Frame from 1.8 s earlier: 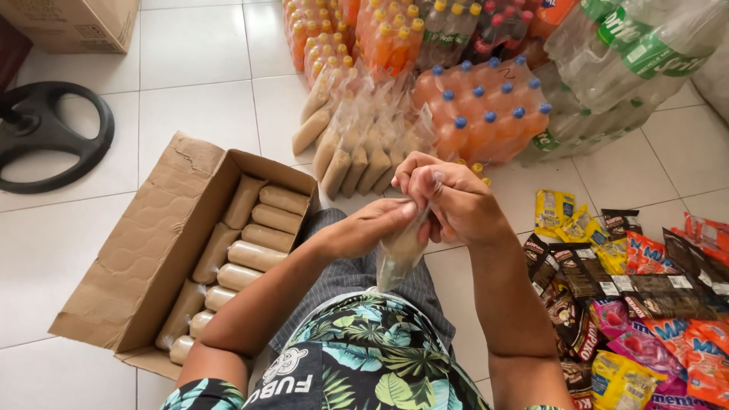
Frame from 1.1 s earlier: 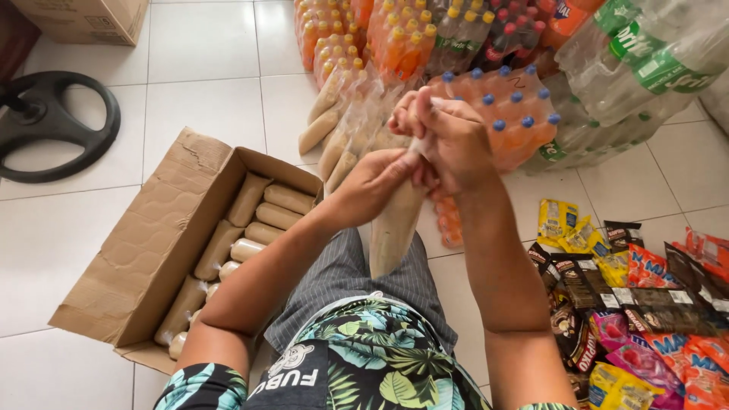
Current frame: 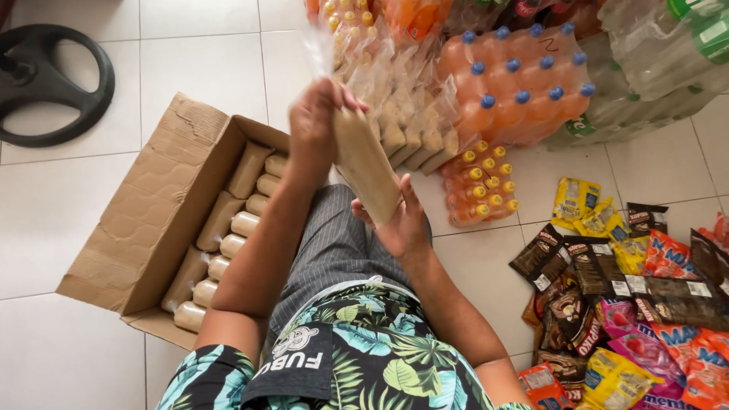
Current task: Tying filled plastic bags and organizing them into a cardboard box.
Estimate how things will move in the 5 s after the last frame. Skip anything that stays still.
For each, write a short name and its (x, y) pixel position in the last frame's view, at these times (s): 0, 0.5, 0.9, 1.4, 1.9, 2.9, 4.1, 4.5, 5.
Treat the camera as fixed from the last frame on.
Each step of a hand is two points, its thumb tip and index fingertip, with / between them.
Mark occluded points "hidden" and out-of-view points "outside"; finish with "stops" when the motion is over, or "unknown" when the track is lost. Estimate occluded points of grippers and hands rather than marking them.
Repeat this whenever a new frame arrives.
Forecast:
clear plastic bag of brown sugar: (366, 163) (342, 153) (346, 159) (379, 210) (383, 208) (399, 242) (390, 279) (415, 242) (391, 223)
left hand: (323, 85)/(340, 109) (284, 59)/(308, 86) (290, 64)/(313, 95) (396, 166)/(393, 186) (394, 150)/(396, 173) (423, 204)/(422, 221) (419, 241)/(415, 267) (428, 241)/(431, 243) (385, 180)/(388, 203)
right hand: (411, 179)/(371, 177) (368, 217)/(357, 162) (373, 230)/(363, 162) (374, 251)/(369, 219) (366, 262)/(365, 211) (405, 282)/(393, 249) (433, 201)/(428, 227) (423, 223)/(431, 235) (401, 250)/(366, 267)

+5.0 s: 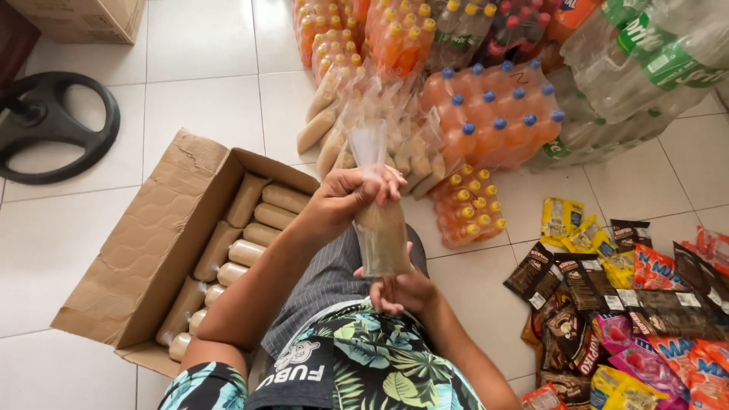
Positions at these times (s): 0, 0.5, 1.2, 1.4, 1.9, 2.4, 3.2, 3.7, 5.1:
clear plastic bag of brown sugar: (383, 231) (390, 201) (380, 210) (370, 220) (364, 231) (336, 287) (355, 285) (357, 278) (388, 311)
left hand: (374, 185)/(378, 207) (338, 153)/(353, 158) (339, 156)/(350, 162) (334, 159)/(343, 170) (355, 176)/(363, 195) (384, 264)/(372, 276) (399, 262)/(391, 275) (393, 250)/(397, 260) (421, 262)/(455, 248)
right hand: (394, 260)/(361, 279) (420, 241)/(435, 205) (400, 249)/(413, 228) (444, 263)/(408, 229) (379, 284)/(391, 243) (380, 264)/(373, 251) (395, 220)/(389, 210) (406, 251)/(402, 249) (457, 209)/(463, 208)

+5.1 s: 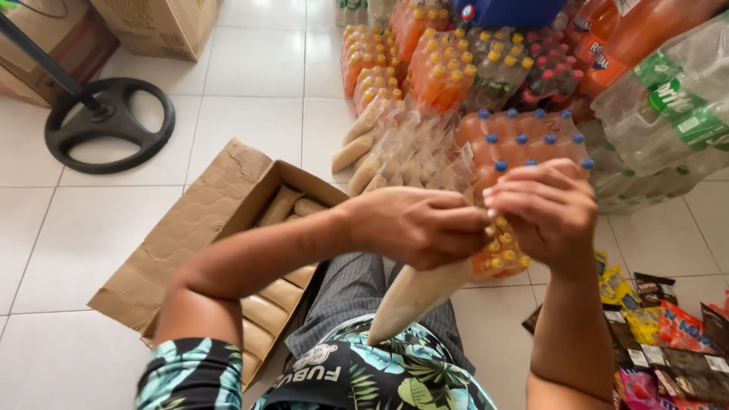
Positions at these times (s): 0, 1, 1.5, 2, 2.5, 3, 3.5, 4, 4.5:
clear plastic bag of brown sugar: (417, 292) (389, 262) (388, 253) (389, 248) (390, 255) stops
left hand: (451, 251)/(484, 240) (391, 258)/(381, 258) (390, 248)/(388, 251) (391, 243)/(387, 249) (392, 262)/(387, 263) (391, 257)/(390, 254) (392, 254)/(387, 251) (391, 256)/(390, 255) (389, 259)/(389, 262)
right hand: (489, 204)/(495, 204) (394, 255)/(390, 254) (397, 253)/(396, 250) (395, 256)/(392, 250) (395, 258)/(392, 255) (393, 253)/(394, 250) (391, 253)/(391, 248) (391, 252)/(394, 251) (394, 259)/(392, 257)

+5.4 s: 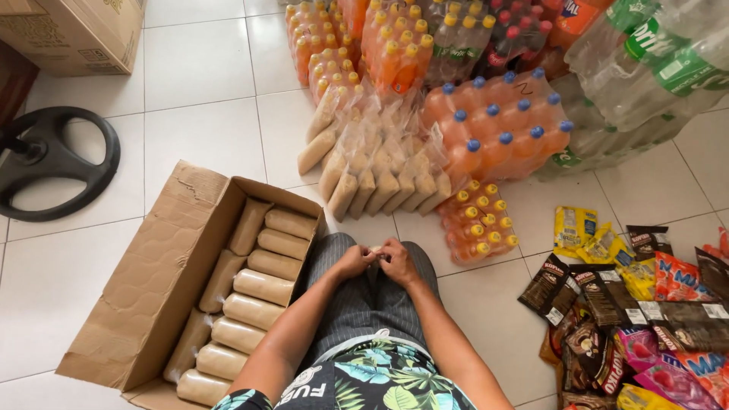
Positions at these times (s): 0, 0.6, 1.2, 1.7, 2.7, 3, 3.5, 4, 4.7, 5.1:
clear plastic bag of brown sugar: (376, 254) (375, 254) (374, 253) (360, 234) (307, 252) (245, 214) (252, 227) (258, 227) (251, 230) (257, 249)
left hand: (377, 253)/(374, 260) (375, 254)/(372, 256) (374, 255)/(371, 257) (373, 266)/(361, 229) (292, 225)/(287, 217) (223, 192)/(219, 191) (234, 212)/(228, 220) (243, 211)/(237, 222) (277, 236)/(267, 223) (277, 250)/(267, 237)
right hand: (380, 256)/(378, 251) (378, 256)/(375, 252) (377, 254)/(375, 250) (376, 209)/(371, 205) (329, 276)/(321, 264) (275, 232)/(267, 218) (273, 234)/(277, 223) (280, 233)/(285, 226) (282, 250)/(285, 235) (282, 262)/(285, 258)

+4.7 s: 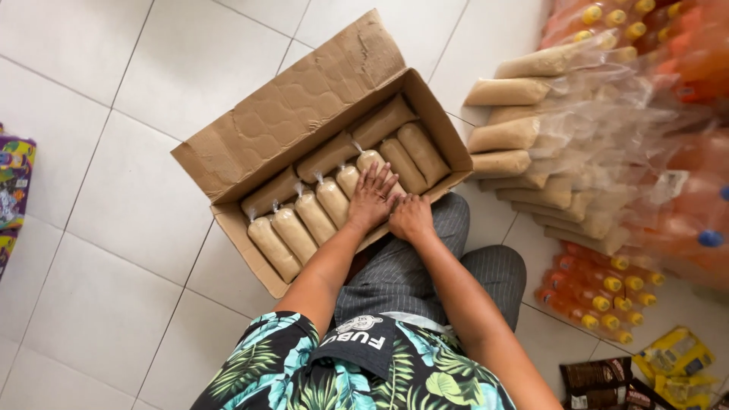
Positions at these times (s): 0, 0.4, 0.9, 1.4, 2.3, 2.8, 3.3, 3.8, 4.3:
clear plastic bag of brown sugar: (379, 177) (368, 188) stops
clear plastic bag of brown sugar: (499, 163) (499, 163) (499, 163) (486, 195) (492, 241) (482, 249) stops
left hand: (398, 198)/(396, 176) (386, 204)/(384, 184) (471, 232)/(467, 229) (505, 223)/(524, 211) (514, 263)/(510, 260) (505, 260)/(499, 255) (490, 263)/(489, 261) (495, 269)/(494, 267) (488, 282)/(487, 279)
right hand: (393, 213)/(404, 197) (397, 242)/(401, 239) (551, 207)/(559, 193) (518, 216)/(514, 217) (539, 286)/(537, 289) (525, 289)/(521, 285) (526, 294)/(520, 289) (522, 295)/(519, 290) (476, 282)/(501, 259)

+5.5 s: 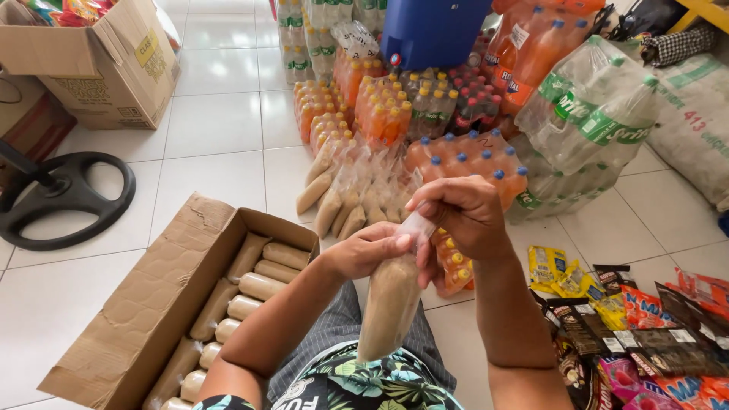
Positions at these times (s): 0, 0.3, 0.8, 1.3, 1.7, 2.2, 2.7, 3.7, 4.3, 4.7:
clear plastic bag of brown sugar: (390, 305) (392, 319) (380, 321) (377, 333) (378, 294) (386, 298) (360, 303) (352, 313) (350, 316) (346, 318)
left hand: (403, 239)/(424, 270) (411, 242)/(424, 280) (393, 243)/(388, 265) (400, 264)/(397, 282) (412, 279)/(423, 288) (389, 226)/(390, 254) (364, 240)/(366, 257) (365, 244)/(370, 275) (372, 259)/(373, 290) (361, 256)/(360, 279)
right hand: (415, 209)/(416, 207) (423, 200)/(420, 203) (424, 250)/(403, 254) (411, 244)/(385, 262) (426, 243)/(425, 275) (411, 198)/(377, 207) (356, 309)/(352, 299) (386, 208)/(390, 244) (382, 206)/(386, 240) (411, 235)/(401, 225)

